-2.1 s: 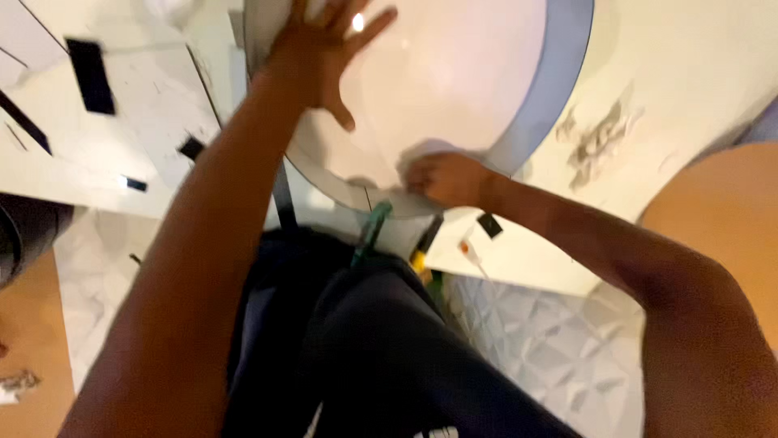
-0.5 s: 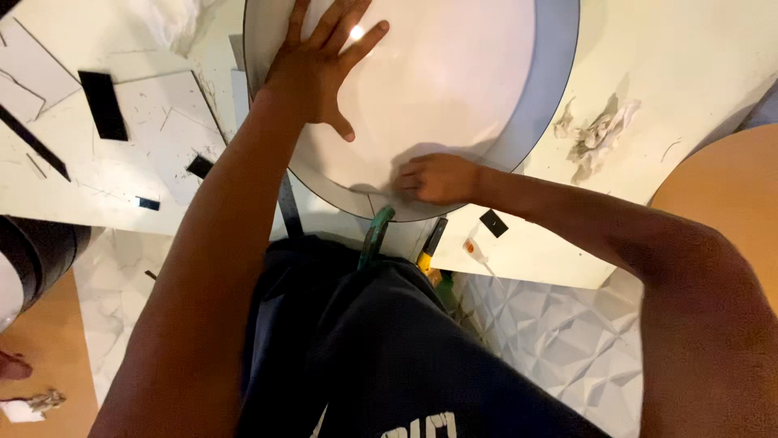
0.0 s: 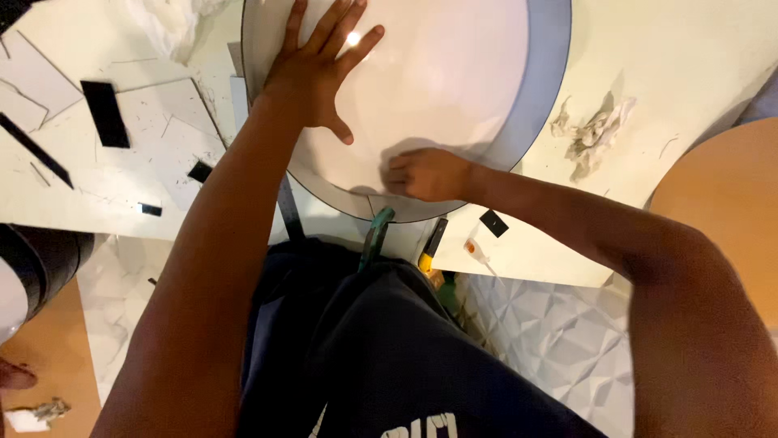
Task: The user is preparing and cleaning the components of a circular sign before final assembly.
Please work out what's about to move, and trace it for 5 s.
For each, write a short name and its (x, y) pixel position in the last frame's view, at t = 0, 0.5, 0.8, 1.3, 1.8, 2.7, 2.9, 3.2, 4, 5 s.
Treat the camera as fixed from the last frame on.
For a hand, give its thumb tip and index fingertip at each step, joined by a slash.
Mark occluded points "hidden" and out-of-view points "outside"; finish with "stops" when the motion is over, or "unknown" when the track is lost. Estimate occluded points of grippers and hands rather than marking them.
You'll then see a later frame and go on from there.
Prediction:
left hand: (344, 146)/(381, 28) (361, 139)/(387, 26) (412, 149)/(427, 71) (402, 182)/(441, 148) (389, 177)/(426, 146) (401, 138)/(424, 63) (400, 129)/(424, 60) (414, 114)/(424, 56) stops
right hand: (393, 184)/(395, 185) (459, 145)/(437, 133) (476, 209)/(463, 201) (437, 262)/(431, 258) (473, 243)/(468, 229) (439, 124)/(440, 116) (437, 132)/(437, 120) (447, 123)/(446, 114) (411, 158)/(411, 156) (404, 152)/(398, 148)

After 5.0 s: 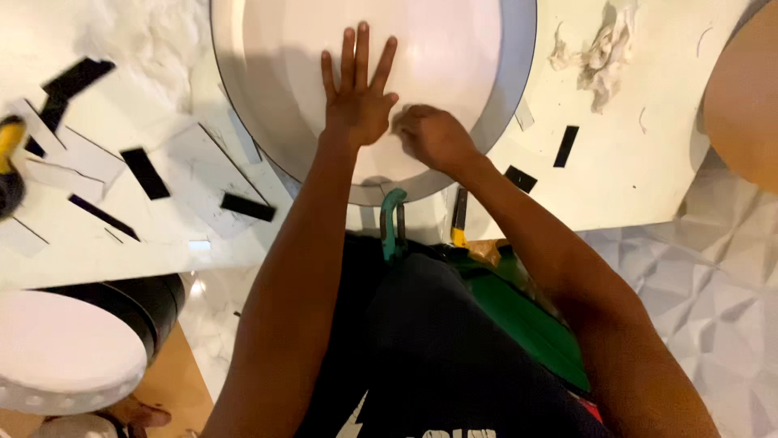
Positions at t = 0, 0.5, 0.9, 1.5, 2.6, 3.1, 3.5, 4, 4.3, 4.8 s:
left hand: (396, 93)/(391, 37) (388, 99)/(395, 40) (391, 98)/(393, 42) (387, 93)/(394, 40) (373, 100)/(386, 36) (379, 93)/(384, 29) (377, 96)/(381, 34) (375, 100)/(380, 31) (375, 96)/(383, 30) (377, 93)/(383, 29)
right hand: (401, 134)/(395, 132) (410, 76)/(423, 79) (399, 133)/(401, 133) (415, 78)/(415, 82) (419, 112)/(407, 114) (418, 118)/(418, 117) (413, 129)/(409, 128) (405, 153)/(405, 156) (407, 172)/(406, 170) (392, 162)/(390, 167)

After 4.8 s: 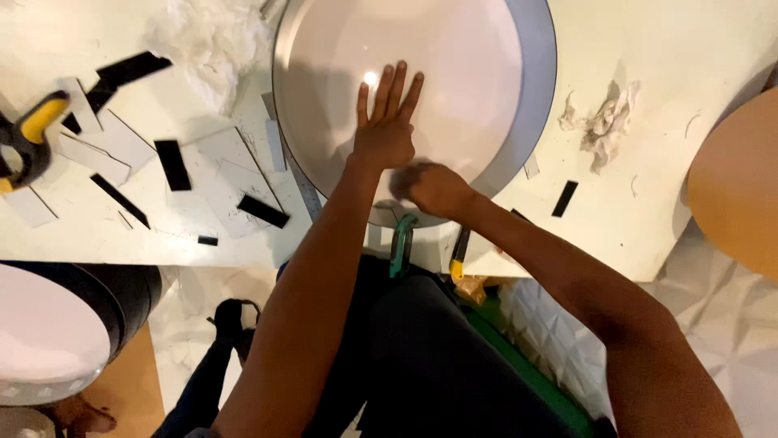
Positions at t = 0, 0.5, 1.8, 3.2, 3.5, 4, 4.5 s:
right hand: (405, 191)/(402, 195) (392, 208)/(398, 204) (397, 201)/(393, 198) (415, 186)/(405, 190) (423, 206)/(417, 202) (416, 195)/(412, 197) (462, 179)/(452, 187)

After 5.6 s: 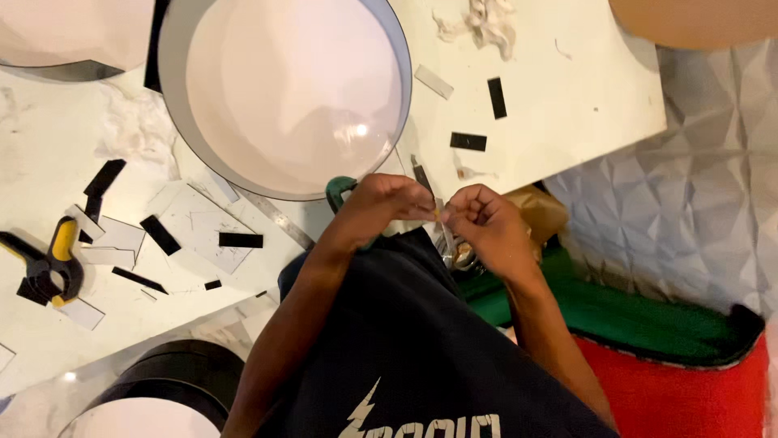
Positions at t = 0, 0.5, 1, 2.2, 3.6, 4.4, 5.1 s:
green C-clamp: (340, 195) (340, 195) (340, 195) (364, 207) (360, 212) (366, 210) (371, 211)
small thin scraper blade: (439, 214) (438, 219) (418, 211) (420, 145) stops
left hand: (420, 189)/(434, 198) (434, 205)/(441, 206) (325, 180)/(329, 147) (362, 184)/(352, 169) (351, 165)/(369, 174) (354, 172)/(370, 173) (354, 161)/(360, 181)
right hand: (444, 219)/(449, 207) (444, 227)/(447, 219) (427, 207)/(430, 210) (382, 237)/(386, 230) (380, 241)/(381, 231) (373, 248)/(390, 237) (388, 239)/(403, 239)

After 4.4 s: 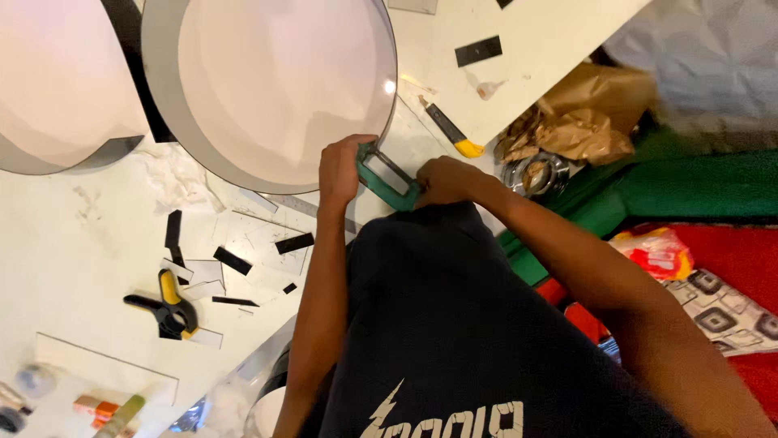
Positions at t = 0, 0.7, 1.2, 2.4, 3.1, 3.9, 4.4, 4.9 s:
green C-clamp: (388, 176) (366, 176) (372, 168) (384, 174) (381, 178) (379, 184) (403, 204) (409, 184)
left hand: (359, 144)/(377, 137) (351, 133)/(368, 150) (349, 128)/(369, 153) (347, 138)/(371, 140) (338, 135)/(370, 139) (330, 148)/(366, 138) (336, 174)/(341, 153) (378, 143)/(373, 148)
right hand: (408, 211)/(426, 193) (425, 196)/(441, 190) (446, 173)/(440, 203) (423, 183)/(421, 190) (430, 183)/(425, 188) (417, 204)/(420, 188) (434, 204)/(433, 196) (446, 174)/(441, 175)

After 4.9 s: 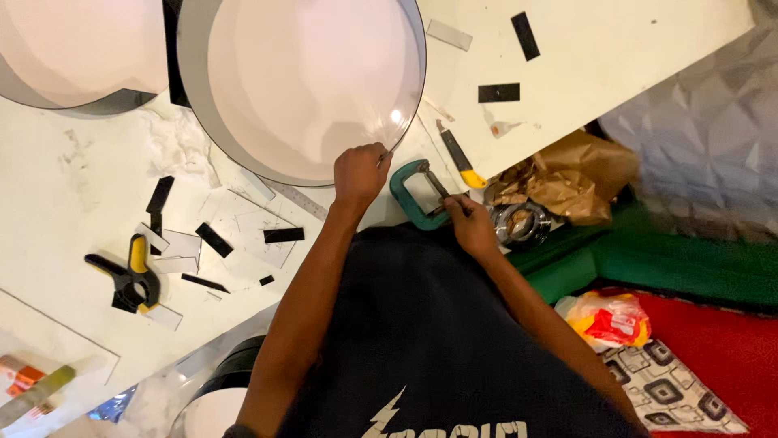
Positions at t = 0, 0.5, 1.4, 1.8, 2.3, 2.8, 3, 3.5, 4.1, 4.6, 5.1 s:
green C-clamp: (419, 195) (420, 190) (448, 189) (457, 174) (436, 160) (448, 188) (438, 199) (406, 190) (395, 188) stops
left hand: (389, 155)/(383, 158) (380, 162)/(378, 169) (370, 176)/(372, 161) (378, 165)/(377, 169) (386, 160)/(382, 162) (382, 155)/(382, 156) (384, 157)/(383, 157) (372, 153)/(373, 158) (246, 154)/(220, 167) (252, 171)/(243, 174) (250, 159)/(236, 160)
right hand: (447, 198)/(442, 198) (451, 194)/(442, 194) (461, 192)/(454, 198) (464, 186)/(467, 197) (438, 172)/(440, 175) (458, 184)/(452, 186) (460, 190)/(459, 185) (426, 183)/(426, 171) (409, 177)/(407, 168) (421, 174)/(433, 165) (422, 177)/(434, 162)

